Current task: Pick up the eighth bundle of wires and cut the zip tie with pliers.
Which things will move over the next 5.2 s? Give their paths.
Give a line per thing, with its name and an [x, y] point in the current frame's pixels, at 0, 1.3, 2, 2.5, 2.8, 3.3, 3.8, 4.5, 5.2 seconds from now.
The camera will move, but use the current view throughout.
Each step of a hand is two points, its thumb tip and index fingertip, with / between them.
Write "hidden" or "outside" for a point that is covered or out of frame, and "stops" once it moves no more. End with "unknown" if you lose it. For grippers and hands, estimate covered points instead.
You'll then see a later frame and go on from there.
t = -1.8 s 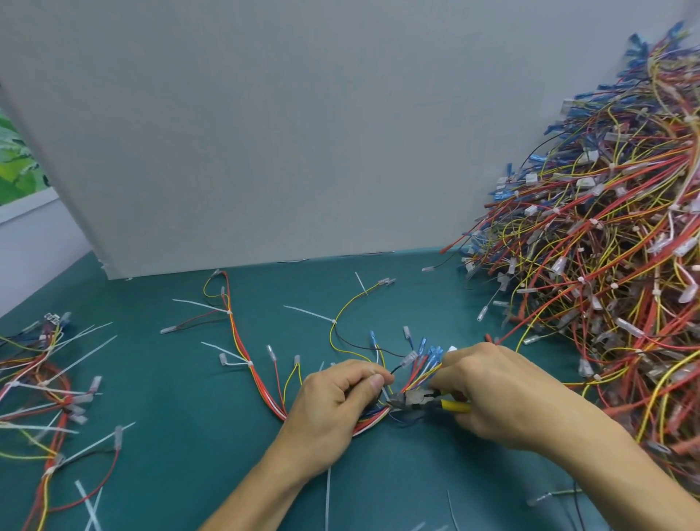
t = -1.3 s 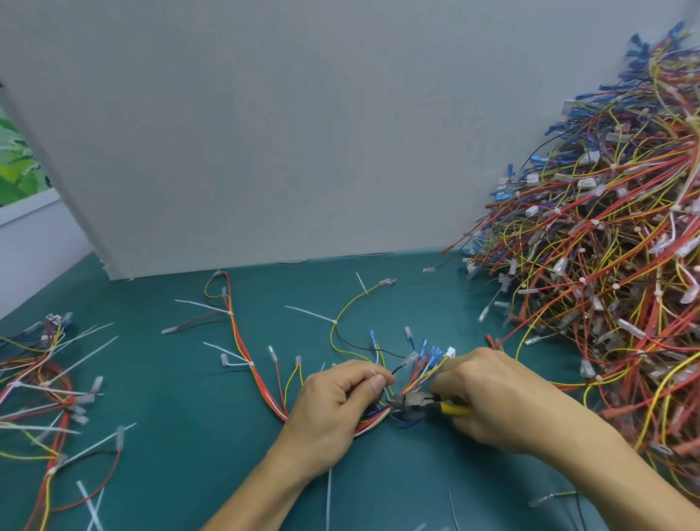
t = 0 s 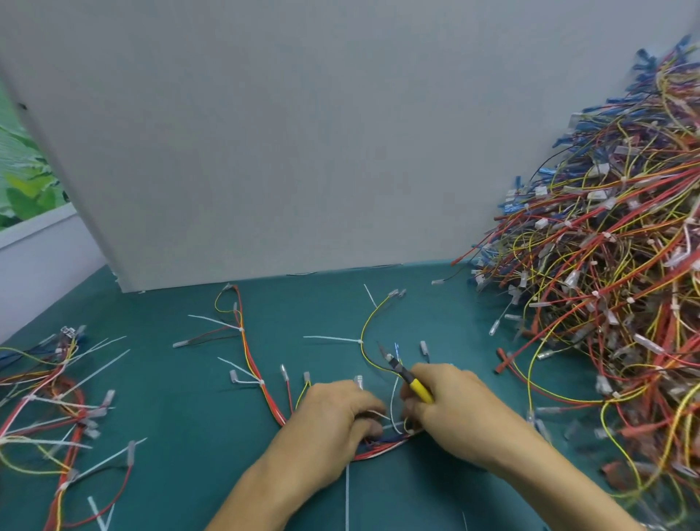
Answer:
yellow-handled cutting pliers: [413, 383] [412, 383] [409, 384] [411, 363] [401, 382] [394, 384] [394, 386] [423, 362] [407, 424]
multicolored wire bundle: [370, 450] [391, 448] [369, 444] [371, 430] [371, 430] [376, 430] [370, 441] [346, 441] [355, 447]
left hand: [384, 413]/[390, 410] [345, 428]/[361, 408] [351, 368]/[340, 360] [352, 367]/[343, 356] [359, 370]/[347, 355] [362, 370]/[344, 342] [367, 407]/[379, 373] [355, 375]/[358, 395] [350, 373]/[364, 388]
right hand: [412, 394]/[410, 397] [406, 395]/[411, 401] [402, 399]/[415, 400] [395, 371]/[406, 375] [371, 399]/[385, 407] [371, 412]/[374, 400] [374, 419]/[367, 400] [410, 392]/[431, 380] [421, 421]/[445, 419]

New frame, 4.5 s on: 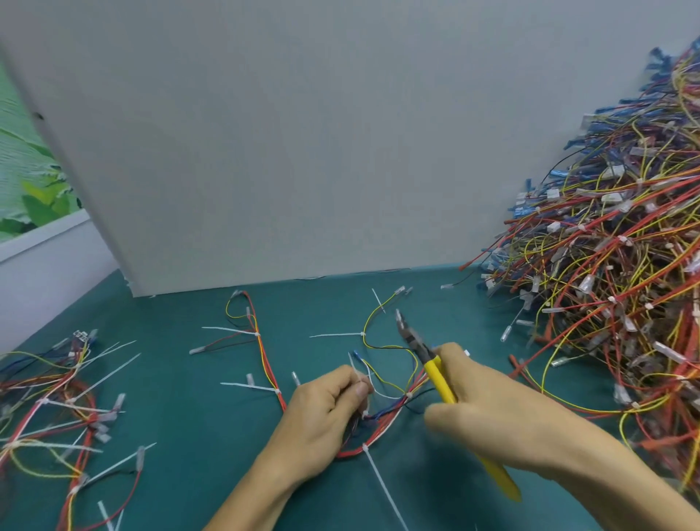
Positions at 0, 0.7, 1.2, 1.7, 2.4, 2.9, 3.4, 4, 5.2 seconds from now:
yellow-handled cutting pliers: [433, 370] [417, 433] [422, 446] [421, 448] [418, 449] [413, 445] [415, 437] [408, 437] [417, 411]
multicolored wire bundle: [354, 450] [364, 456] [380, 455] [379, 457] [357, 464] [352, 467] [352, 464] [352, 466] [383, 447]
bunch of white zip tie offcuts: hidden hidden hidden hidden [368, 389] [356, 383] [350, 379] [353, 381] [355, 488]
left hand: [363, 382]/[366, 402] [358, 380]/[373, 396] [394, 401]/[389, 399] [395, 405]/[390, 392] [370, 394]/[367, 405] [355, 390]/[358, 400] [353, 386]/[357, 398] [355, 389]/[358, 399] [375, 476]/[377, 452]
right hand: [420, 401]/[442, 388] [431, 431]/[456, 429] [428, 433]/[453, 433] [432, 432]/[442, 426] [431, 437]/[444, 433] [431, 445]/[462, 448] [430, 447]/[466, 449] [435, 439]/[458, 439] [426, 422]/[437, 418]

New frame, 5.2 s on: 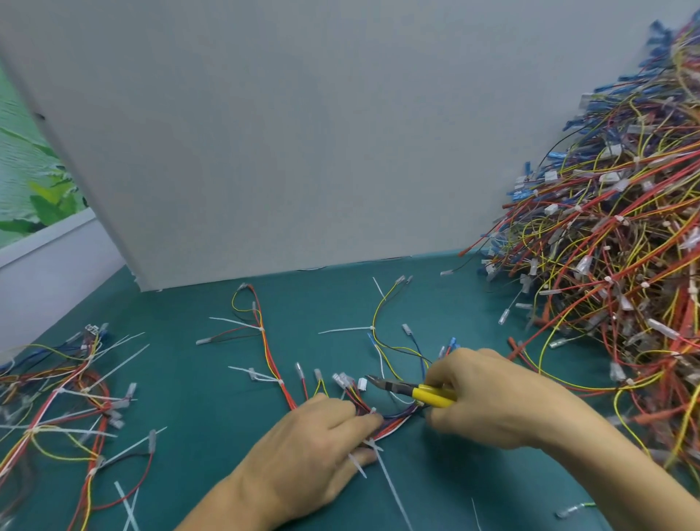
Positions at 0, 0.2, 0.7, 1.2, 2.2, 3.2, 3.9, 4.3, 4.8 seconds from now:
yellow-handled cutting pliers: [416, 392] [416, 392] [433, 408] [416, 409] [411, 410] [386, 398] [405, 361] [408, 369] [412, 403]
multicolored wire bundle: [383, 427] [381, 419] [353, 430] [348, 432] [345, 433] [345, 435] [359, 363] [358, 387] [364, 425]
bunch of white zip tie offcuts: [357, 465] [349, 435] [341, 379] [341, 376] [341, 377] [288, 330] [317, 402] [316, 426] [320, 404]
left hand: [376, 454]/[378, 431] [374, 427]/[367, 432] [354, 397]/[352, 411] [352, 396]/[346, 409] [352, 395]/[346, 411] [292, 355]/[298, 358] [299, 362]/[324, 332] [330, 386]/[348, 374] [343, 415]/[349, 423]
right hand: [424, 401]/[435, 398] [428, 404]/[435, 399] [465, 413]/[473, 400] [440, 406]/[417, 402] [429, 403]/[413, 400] [385, 413]/[398, 400] [388, 385]/[412, 382] [396, 407]/[412, 402] [406, 439]/[429, 419]

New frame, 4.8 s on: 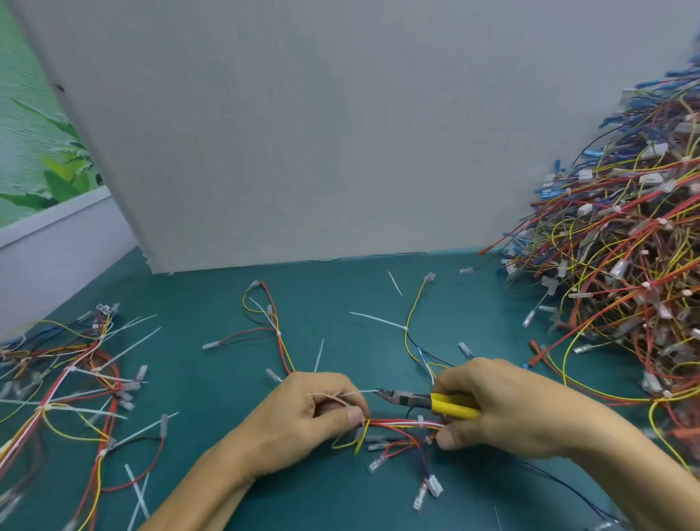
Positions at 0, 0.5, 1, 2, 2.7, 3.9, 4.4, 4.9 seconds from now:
yellow-handled cutting pliers: [433, 403] [421, 411] [415, 417] [429, 384] [390, 390] [369, 402] [343, 339] [320, 349]
multicolored wire bundle: [383, 423] [382, 426] [374, 430] [372, 407] [387, 434] [375, 441] [384, 437] [378, 436]
bunch of white zip tie offcuts: [337, 399] [342, 383] [344, 384] [270, 329] [297, 357] [286, 346] [213, 304] [259, 317]
left hand: [362, 411]/[366, 419] [363, 392]/[355, 408] [364, 396]/[353, 405] [288, 354]/[298, 343] [330, 363]/[330, 373] [316, 348]/[314, 363] [228, 323]/[224, 326] [278, 329]/[271, 342]
right hand: [427, 440]/[451, 420] [410, 433]/[425, 396] [435, 410]/[435, 406] [408, 402]/[441, 381] [412, 389]/[417, 384] [396, 405]/[407, 397] [361, 336]/[366, 336] [342, 348]/[339, 344]

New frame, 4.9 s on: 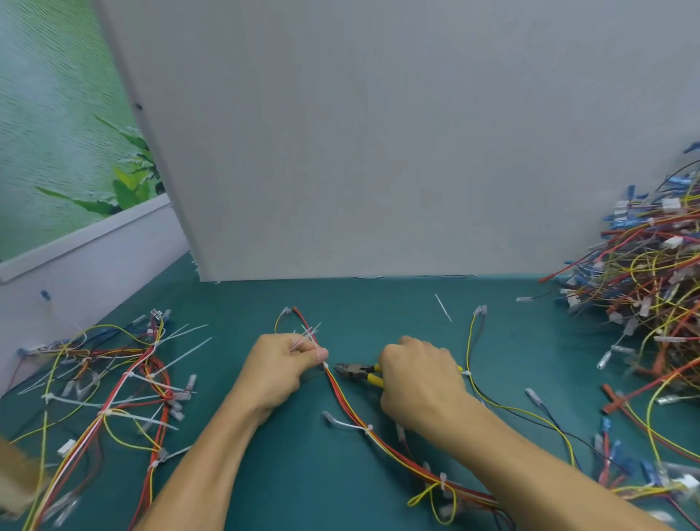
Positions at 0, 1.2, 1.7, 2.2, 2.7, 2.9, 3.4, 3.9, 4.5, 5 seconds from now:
yellow-handled cutting pliers: [370, 374] [361, 374] [434, 358] [421, 366] [478, 390] [460, 403] [453, 403] [449, 403] [618, 472] [567, 448]
bunch of white zip tie offcuts: [307, 335] [304, 335] [361, 320] [402, 383] [393, 362] [393, 363] [395, 362] [393, 359] outside hidden
left hand: [325, 349]/[318, 362] [324, 346]/[315, 360] [366, 340]/[379, 351] [421, 381]/[416, 391] [406, 367]/[402, 394] [405, 368]/[399, 396] [407, 369]/[394, 397] [408, 367]/[387, 389] outside [361, 372]/[331, 415]
right hand: [392, 375]/[390, 371] [395, 371]/[383, 370] [462, 364]/[454, 356] [409, 388]/[416, 363] [497, 388]/[484, 376] [480, 400]/[475, 388] [482, 403]/[476, 392] [477, 398]/[470, 391] [585, 471]/[642, 516] [522, 448]/[565, 489]

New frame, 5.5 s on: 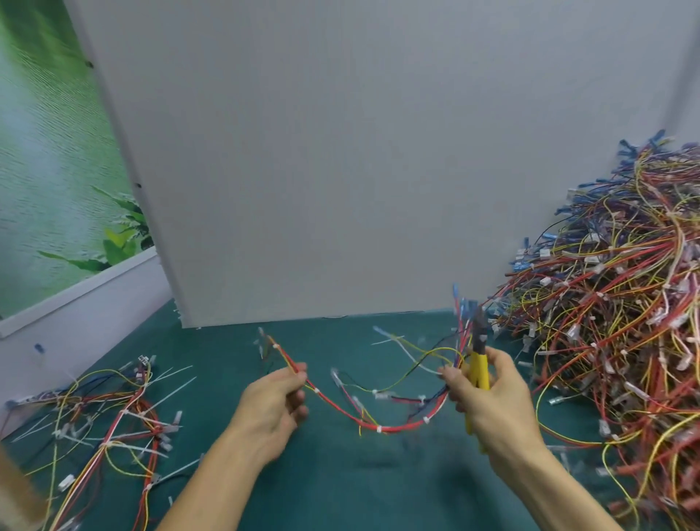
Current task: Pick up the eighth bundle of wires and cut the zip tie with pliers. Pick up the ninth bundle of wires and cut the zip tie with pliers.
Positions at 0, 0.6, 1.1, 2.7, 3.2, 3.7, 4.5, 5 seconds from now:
yellow-handled cutting pliers: [479, 357] [541, 361] [538, 354] outside [679, 163] [509, 291] [415, 444] [414, 441]
multicolored wire bundle: [383, 428] [406, 418] [421, 450] [672, 255] [645, 262] hidden hidden hidden
multicolored wire bundle: [120, 414] [120, 414] [120, 414] [120, 414] [120, 414] [120, 414] [69, 407] [105, 329]
left hand: [307, 382]/[308, 373] [258, 364]/[262, 364] [301, 367]/[291, 364] unknown
right hand: [439, 370]/[461, 356] [501, 364]/[510, 359] [495, 360]/[504, 352] outside [632, 170]/[695, 190] [471, 339]/[498, 335] [390, 440]/[401, 418] [388, 440]/[400, 416]

